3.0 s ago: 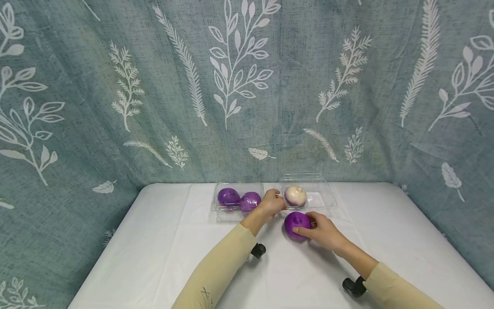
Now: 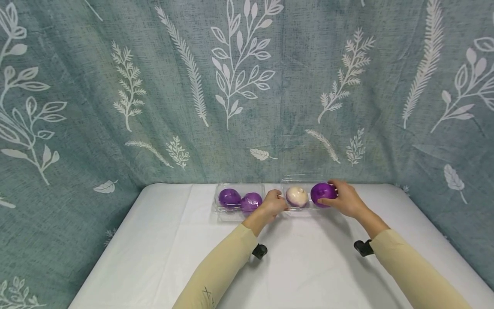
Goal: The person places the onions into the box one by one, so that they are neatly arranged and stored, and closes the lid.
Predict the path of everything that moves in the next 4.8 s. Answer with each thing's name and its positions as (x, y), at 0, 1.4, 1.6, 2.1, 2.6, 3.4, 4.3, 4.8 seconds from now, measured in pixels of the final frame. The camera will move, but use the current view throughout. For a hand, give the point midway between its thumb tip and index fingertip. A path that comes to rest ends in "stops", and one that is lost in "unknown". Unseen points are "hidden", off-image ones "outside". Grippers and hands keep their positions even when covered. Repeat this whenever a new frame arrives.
right hand: (325, 190) (330, 171) (333, 164) (333, 160) (339, 164) (341, 169) (343, 186) (341, 197)

